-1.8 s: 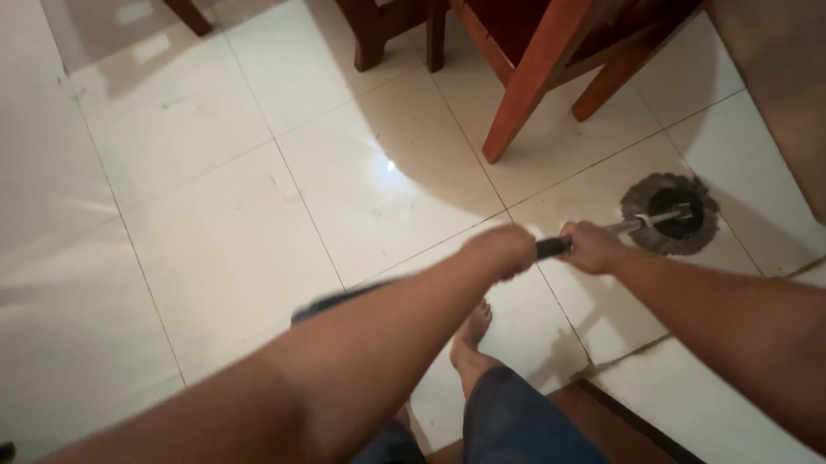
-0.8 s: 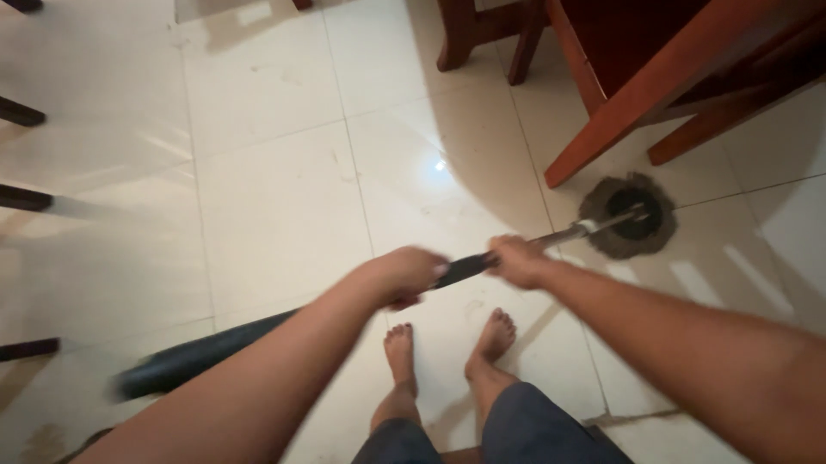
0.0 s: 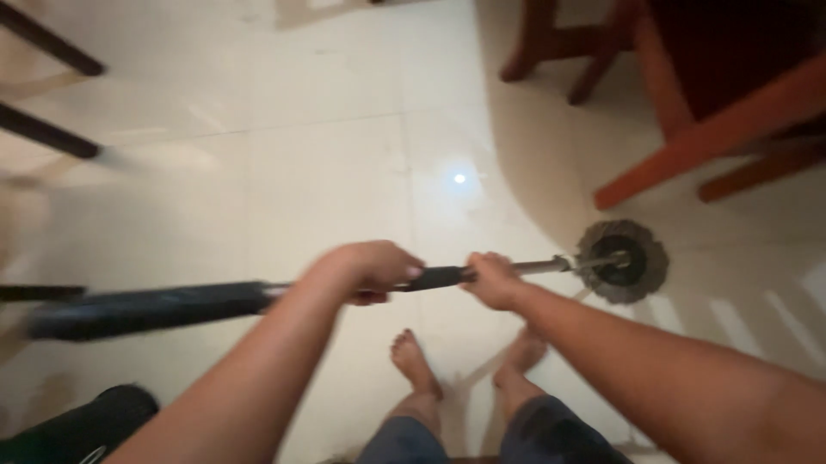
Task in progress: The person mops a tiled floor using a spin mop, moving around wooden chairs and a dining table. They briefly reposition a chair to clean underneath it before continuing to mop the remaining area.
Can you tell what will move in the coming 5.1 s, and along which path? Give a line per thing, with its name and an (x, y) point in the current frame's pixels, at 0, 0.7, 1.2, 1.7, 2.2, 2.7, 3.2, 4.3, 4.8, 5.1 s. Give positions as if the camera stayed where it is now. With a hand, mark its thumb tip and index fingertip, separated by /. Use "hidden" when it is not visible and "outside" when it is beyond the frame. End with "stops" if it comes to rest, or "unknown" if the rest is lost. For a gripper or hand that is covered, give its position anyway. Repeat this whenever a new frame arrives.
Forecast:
spin mop with black-gripped metal handle and round grey head: (439, 277) (321, 221) (440, 174) (294, 46) (346, 29) (563, 45) (543, 71) (602, 81) (465, 82) (346, 45)
left hand: (417, 272)/(429, 272) (284, 212)/(302, 216) (407, 168)/(417, 180) (244, 4)/(272, 15) outside (540, 35)/(537, 48) (523, 66)/(518, 80) (587, 59)/(575, 71) (444, 53)/(455, 59) (317, 5)/(334, 18)
right hand: (461, 287)/(470, 275) (356, 230)/(364, 219) (456, 186)/(464, 176) (333, 76)/(342, 74) (377, 62)/(387, 59) (568, 66)/(577, 62) (553, 85)/(560, 81) (602, 104)/(613, 97) (478, 106)/(489, 83) (372, 77)/(382, 61)

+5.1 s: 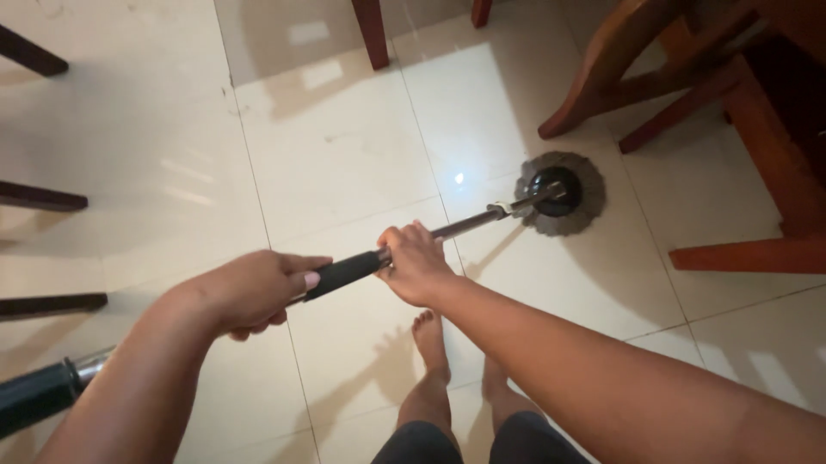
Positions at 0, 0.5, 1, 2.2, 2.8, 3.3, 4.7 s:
spin mop with black-gripped metal handle and round grey head: (348, 271) (419, 218) (335, 301) (477, 367) (421, 286) (627, 423) (560, 421)
left hand: (314, 276)/(332, 261) (388, 221)/(401, 205) (285, 312)/(317, 294) (466, 377)/(448, 376) (402, 281)/(419, 282) (643, 432)/(627, 429) (562, 441)/(570, 426)
right hand: (380, 276)/(387, 251) (435, 226)/(446, 210) (361, 306)/(389, 295) (475, 367)/(497, 367) (421, 299)/(446, 298) (613, 419)/(625, 419) (566, 418)/(572, 417)

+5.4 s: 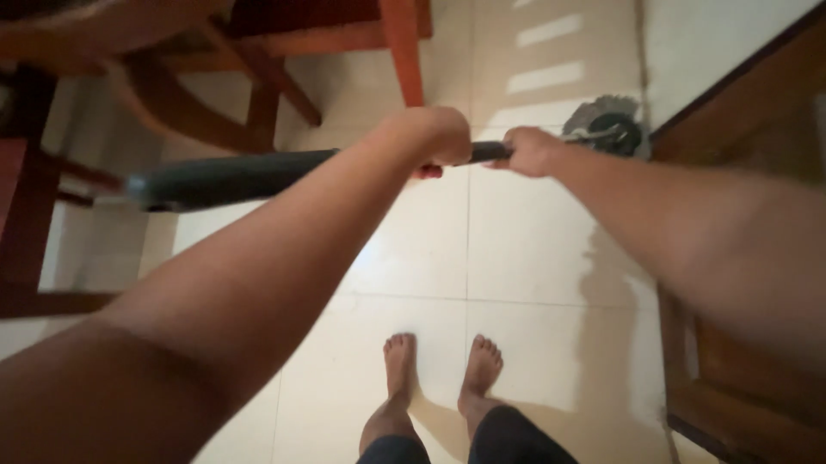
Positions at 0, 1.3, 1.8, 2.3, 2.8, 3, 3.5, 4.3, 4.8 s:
spin mop with black-gripped metal handle and round grey head: (488, 151) (475, 247) (379, 112) (539, 341) outside outside (399, 327) (371, 276) outside
left hand: (456, 150)/(445, 164) (419, 232)/(418, 224) (321, 96)/(276, 74) (512, 355)/(485, 302) outside outside (327, 356)/(322, 330) (296, 305)/(306, 276) outside
right hand: (488, 167)/(510, 159) (483, 266)/(507, 273) (401, 144)/(428, 165) (531, 336)/(540, 360) outside outside (417, 326)/(440, 338) (390, 278)/(414, 295) outside

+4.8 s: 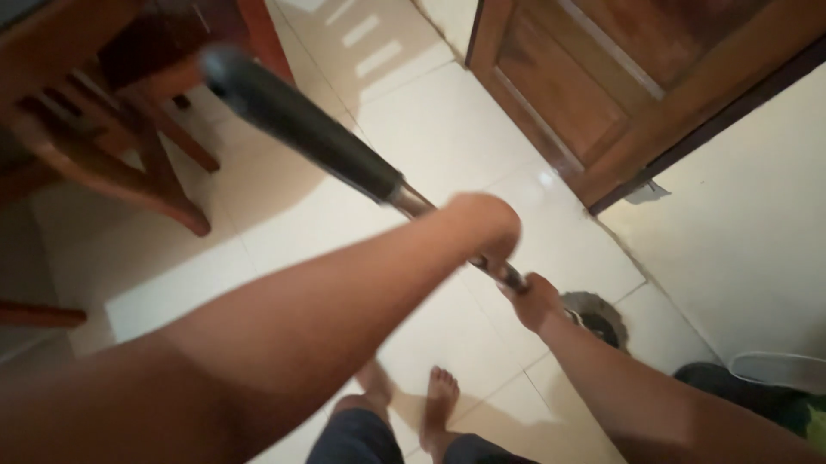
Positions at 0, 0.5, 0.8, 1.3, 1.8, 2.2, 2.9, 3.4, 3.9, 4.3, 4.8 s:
spin mop with black-gripped metal handle and round grey head: (511, 277) (441, 268) (272, 240) (135, 230) (223, 249) (468, 340) (386, 358) (316, 352) (549, 437) (594, 445) (508, 341)
left hand: (494, 281)/(479, 265) (417, 272)/(402, 262) (221, 241)/(198, 240) (56, 237)/(49, 254) (164, 254)/(129, 256) (455, 357)/(436, 346) (349, 386)/(335, 371) (253, 391)/(281, 372) outside/(518, 447) outside/(570, 457) (504, 382)/(490, 372)
right hand: (499, 288)/(521, 294) (437, 282)/(459, 273) (295, 257)/(318, 235) (167, 243)/(186, 212) (249, 263)/(279, 273) (467, 349)/(487, 355) (395, 362)/(423, 369) (331, 360)/(362, 371) (533, 427)/(551, 440) (574, 431)/(594, 444) (496, 331)/(517, 335)

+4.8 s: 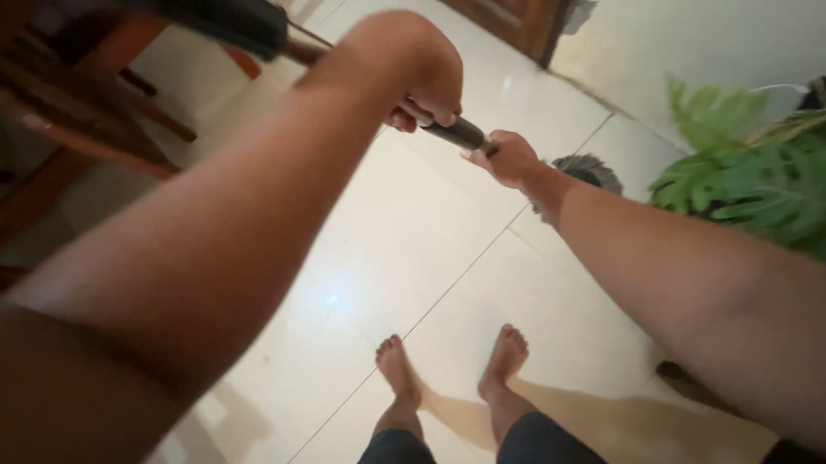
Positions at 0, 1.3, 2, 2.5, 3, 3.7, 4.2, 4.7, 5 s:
spin mop with black-gripped metal handle and round grey head: (462, 133) (463, 221) (321, 151) (513, 132) (457, 176) (158, 457) (269, 295) (292, 268) (267, 436)
left hand: (441, 112)/(433, 121) (439, 213)/(438, 221) (282, 141)/(292, 147) (497, 125)/(489, 133) (429, 178)/(427, 186) outside (251, 339)/(263, 333) (283, 309)/(290, 305) outside/(254, 461)
right hand: (463, 153)/(484, 158) (477, 236)/(497, 217) (344, 167)/(368, 168) (512, 153)/(520, 146) (466, 190)/(465, 167) (209, 425)/(219, 400) (293, 297)/(281, 276) (312, 273)/(298, 256) (294, 424)/(272, 405)

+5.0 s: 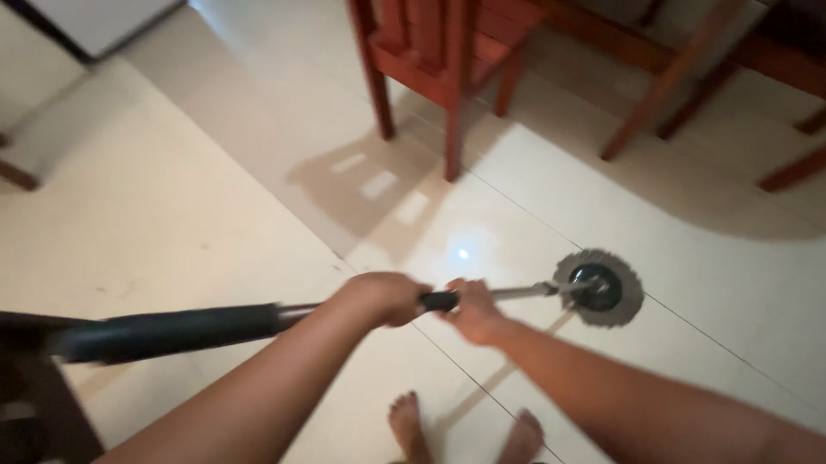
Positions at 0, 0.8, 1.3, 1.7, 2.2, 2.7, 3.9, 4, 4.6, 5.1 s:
spin mop with black-gripped metal handle and round grey head: (439, 300) (496, 208) (678, 223) (485, 239) (275, 286) (444, 162) (446, 205) (430, 210) (503, 149) (609, 69)
left hand: (414, 311)/(430, 302) (488, 204)/(495, 203) (668, 225)/(653, 230) (478, 241)/(484, 232) (241, 300)/(264, 277) (435, 151)/(445, 154) (445, 200)/(446, 189) (433, 203)/(431, 195) (518, 129)/(510, 127) (622, 64)/(612, 71)
right hand: (439, 314)/(451, 289) (486, 226)/(500, 215) (650, 243)/(661, 238) (484, 256)/(496, 245) (285, 305)/(305, 283) (443, 181)/(454, 173) (442, 228)/(431, 202) (427, 232)/(421, 213) (498, 175)/(499, 164) (601, 93)/(599, 85)

